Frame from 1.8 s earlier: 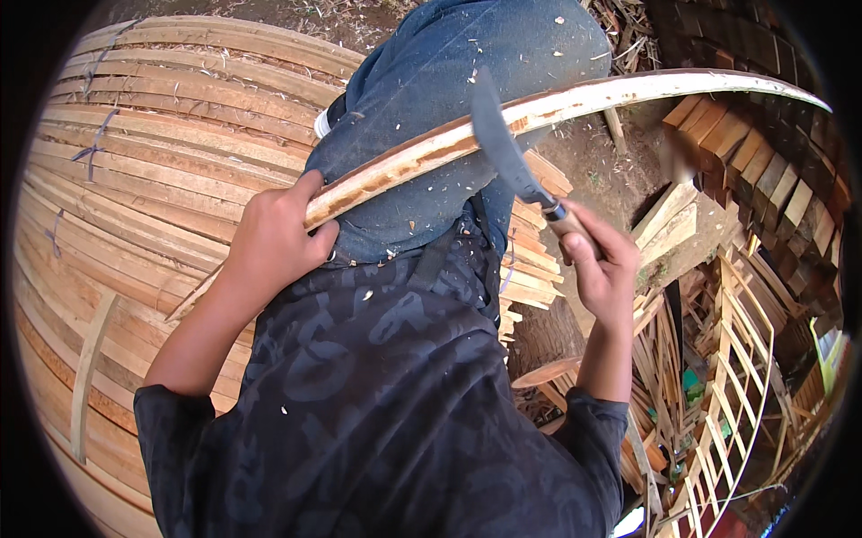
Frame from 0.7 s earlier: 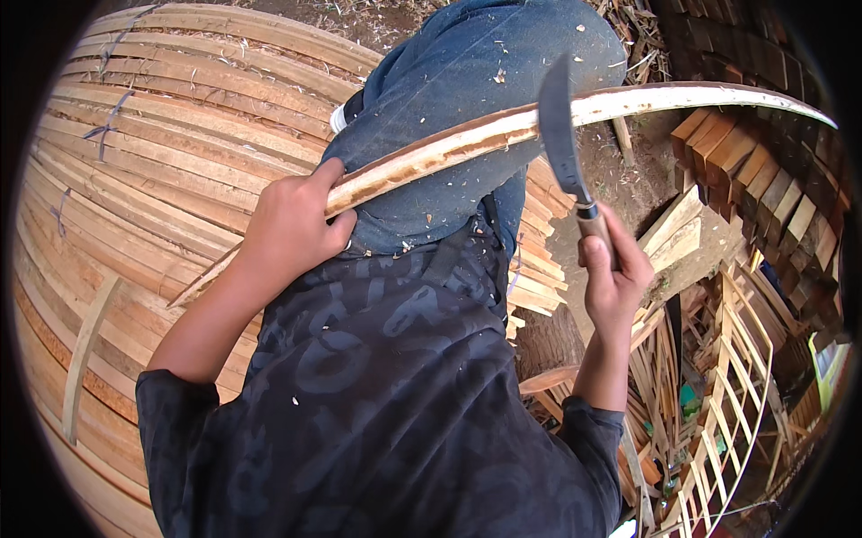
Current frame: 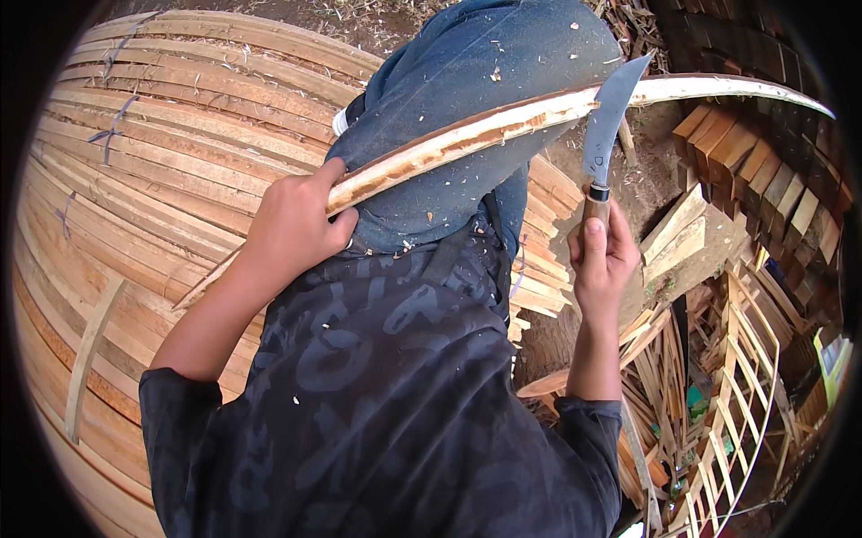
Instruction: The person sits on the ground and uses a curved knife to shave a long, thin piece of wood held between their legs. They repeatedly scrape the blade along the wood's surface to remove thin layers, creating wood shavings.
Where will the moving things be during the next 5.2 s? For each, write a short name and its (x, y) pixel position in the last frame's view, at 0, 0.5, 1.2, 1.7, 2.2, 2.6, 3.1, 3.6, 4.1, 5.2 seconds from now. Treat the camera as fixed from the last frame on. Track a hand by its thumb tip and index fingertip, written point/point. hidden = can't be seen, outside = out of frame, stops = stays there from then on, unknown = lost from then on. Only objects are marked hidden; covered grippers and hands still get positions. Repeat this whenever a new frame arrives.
curved knife with wooden handle: (599, 151) (603, 143) (593, 150) (591, 146) (592, 146) (592, 137) (574, 148) (521, 163) (582, 156) (666, 151)
right hand: (594, 216)/(592, 185) (606, 208)/(608, 177) (583, 218)/(583, 189) (589, 209)/(584, 182) (614, 202)/(610, 174) (595, 202)/(587, 178) (586, 212)/(575, 187) (579, 220)/(579, 188) (587, 222)/(590, 188) (633, 205)/(638, 170)

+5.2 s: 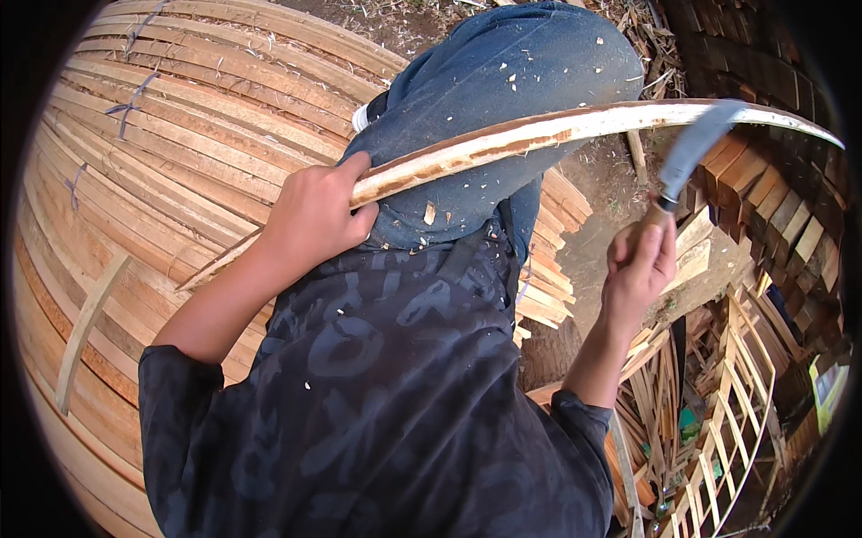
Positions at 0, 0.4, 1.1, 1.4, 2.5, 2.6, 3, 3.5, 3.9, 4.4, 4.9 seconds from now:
curved knife with wooden handle: (677, 172) (681, 174) (645, 165) (625, 156) (534, 155) (592, 143) (554, 155) (732, 190) (543, 113) (710, 192) (621, 146)
long thin wood strip with bark patches: (536, 132) (534, 133) (534, 133) (535, 129) (537, 111) (549, 104) (554, 88) (544, 81) (526, 70) (531, 73) (522, 73)
left hand: (368, 201)/(359, 174) (365, 208)/(360, 176) (367, 208)/(358, 177) (367, 202)/(360, 169) (393, 209)/(368, 189) (390, 204)/(365, 190) (384, 197)/(367, 186) (378, 194)/(360, 187) (360, 185)/(338, 192) (362, 186)/(356, 184) (364, 185)/(341, 182)
right hand: (643, 223)/(649, 190) (654, 229)/(651, 197) (663, 231)/(658, 200) (613, 215)/(611, 189) (537, 201)/(560, 221) (595, 188)/(611, 213) (559, 194)/(585, 222) (725, 207)/(703, 221) (543, 146)/(563, 182) (701, 203)/(677, 225) (622, 170)/(606, 199)

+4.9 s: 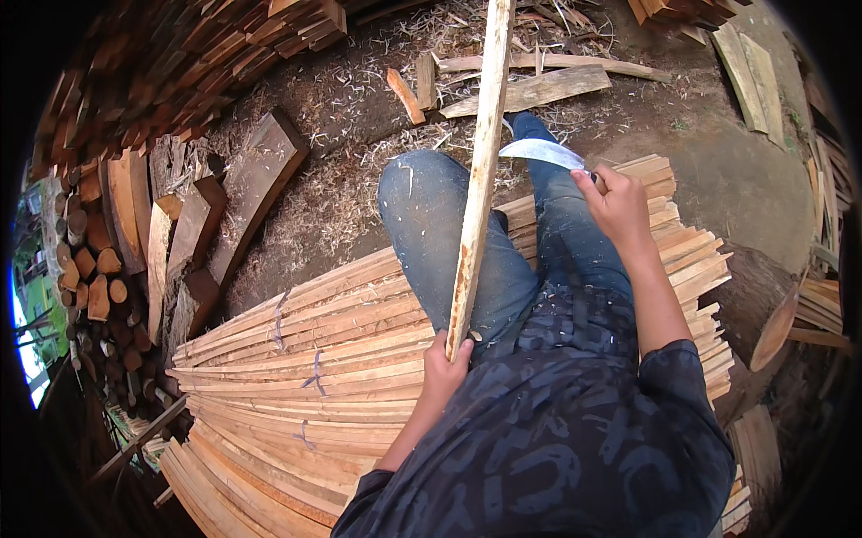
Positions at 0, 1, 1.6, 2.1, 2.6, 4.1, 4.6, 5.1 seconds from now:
curved knife with wooden handle: (559, 156) (530, 181) (592, 108) (542, 118) (526, 155) (532, 92) (566, 52) (537, 171)
long thin wood strip with bark patches: (481, 188) (489, 180) (483, 177) (473, 183) (469, 177) (481, 169) (482, 167) (490, 172)
left hand: (468, 337)/(460, 343) (443, 336)/(460, 343) (440, 336)/(455, 346) (449, 341)/(451, 348) (446, 341)/(448, 350) (449, 338)/(454, 338) (453, 338)/(449, 338) (467, 343)/(449, 346)
right hand: (575, 172)/(601, 192) (541, 195)/(582, 196) (595, 123)/(626, 150) (546, 131)/(588, 144) (530, 171)/(574, 176) (531, 104)/(570, 117) (575, 67)/(601, 103) (544, 184)/(577, 201)

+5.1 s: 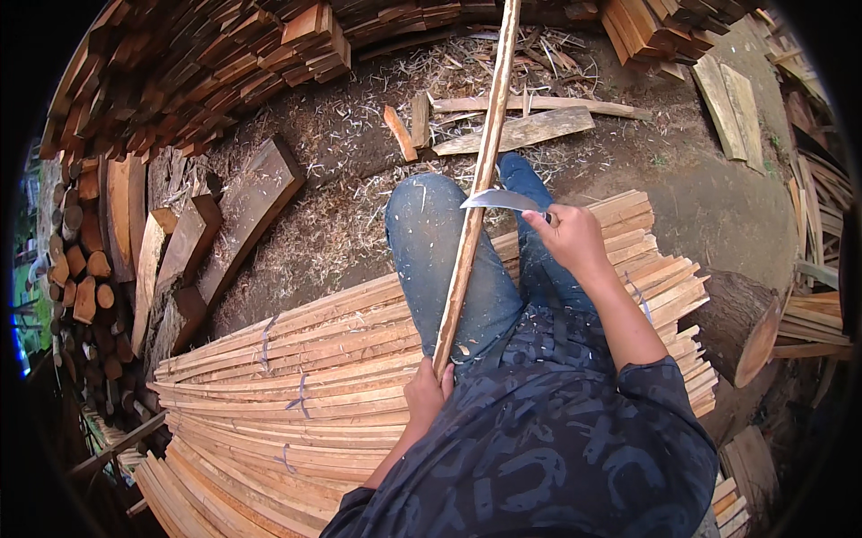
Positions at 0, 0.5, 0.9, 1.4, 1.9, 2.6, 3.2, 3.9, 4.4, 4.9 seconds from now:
curved knife with wooden handle: (519, 203) (520, 186) (628, 84) (529, 171) (534, 152) (534, 104) (525, 105) (537, 156) (545, 137) (558, 50)
long thin wood strip with bark patches: (477, 206) (483, 203) (489, 198) (480, 216) (482, 209) (482, 204) (475, 195) (478, 196) (472, 188) (485, 163)
right hand: (524, 214)/(555, 230) (521, 199)/(565, 193) (628, 95)/(648, 130) (526, 183)/(568, 180) (530, 166)/(567, 185) (532, 114)/(572, 124) (528, 120)/(563, 130) (540, 168)/(560, 195) (543, 166)/(551, 176) (578, 75)/(596, 97)

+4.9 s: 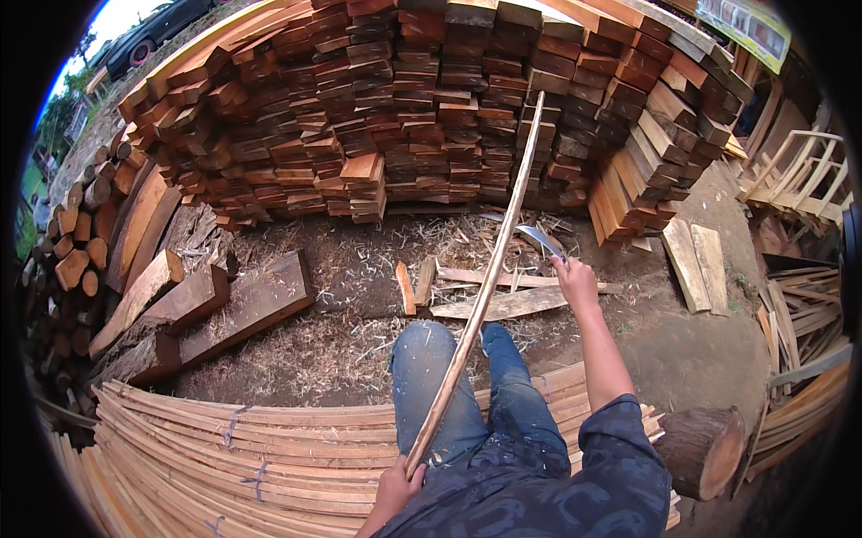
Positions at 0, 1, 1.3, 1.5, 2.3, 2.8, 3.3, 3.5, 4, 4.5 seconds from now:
curved knife with wooden handle: (543, 241) (536, 356) (525, 306) (509, 309) (492, 340) (597, 244) (514, 315) (585, 229) (533, 354) (529, 313)
long thin wood strip with bark patches: (475, 323) (476, 329) (470, 329) (475, 330) (464, 351) (476, 347) (479, 362) (484, 361) (494, 374) (497, 367)
left hand: (425, 467)/(410, 467) (423, 466)/(410, 465) (422, 467)/(409, 466) (424, 464)/(411, 462) (418, 471)/(406, 468) (423, 473)/(410, 471) (423, 479)/(408, 477) (424, 480)/(410, 480) (427, 491)/(412, 483) (435, 487)/(419, 479)
right hand: (554, 260)/(565, 278) (541, 360)/(542, 373) (529, 327)/(536, 335) (520, 311)/(538, 303) (504, 349)/(522, 358) (591, 254)/(590, 280) (515, 318)/(545, 320) (577, 246)/(589, 273) (529, 358)/(540, 375) (535, 299)/(565, 303)

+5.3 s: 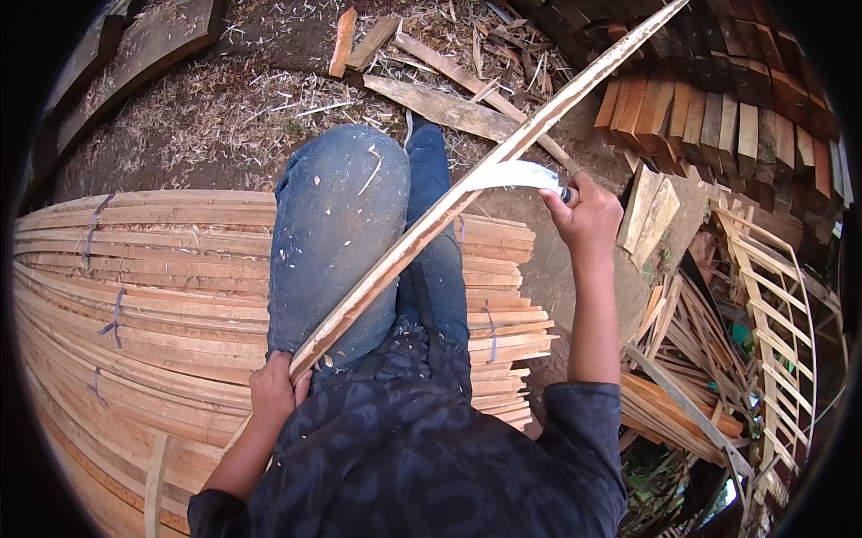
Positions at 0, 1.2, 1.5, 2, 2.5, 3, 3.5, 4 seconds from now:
curved knife with wooden handle: (531, 175) (592, 167) (608, 134) (522, 197) (551, 191) (518, 211) (563, 194) (524, 200)
long thin wood strip with bark patches: (436, 219) (435, 195) (422, 174) (434, 188) (431, 203) (421, 243) stops
left hand: (307, 373)/(289, 358) (315, 361)/(294, 352) (307, 355)/(287, 349) (315, 355)/(290, 345) (317, 360)/(296, 353) stops
right hand: (530, 188)/(574, 200) (589, 182)/(583, 209) (606, 165)/(587, 182) (508, 214)/(512, 222) (555, 230)/(534, 221) (536, 234)/(513, 246) (556, 218)/(546, 237) (507, 235)/(527, 245)

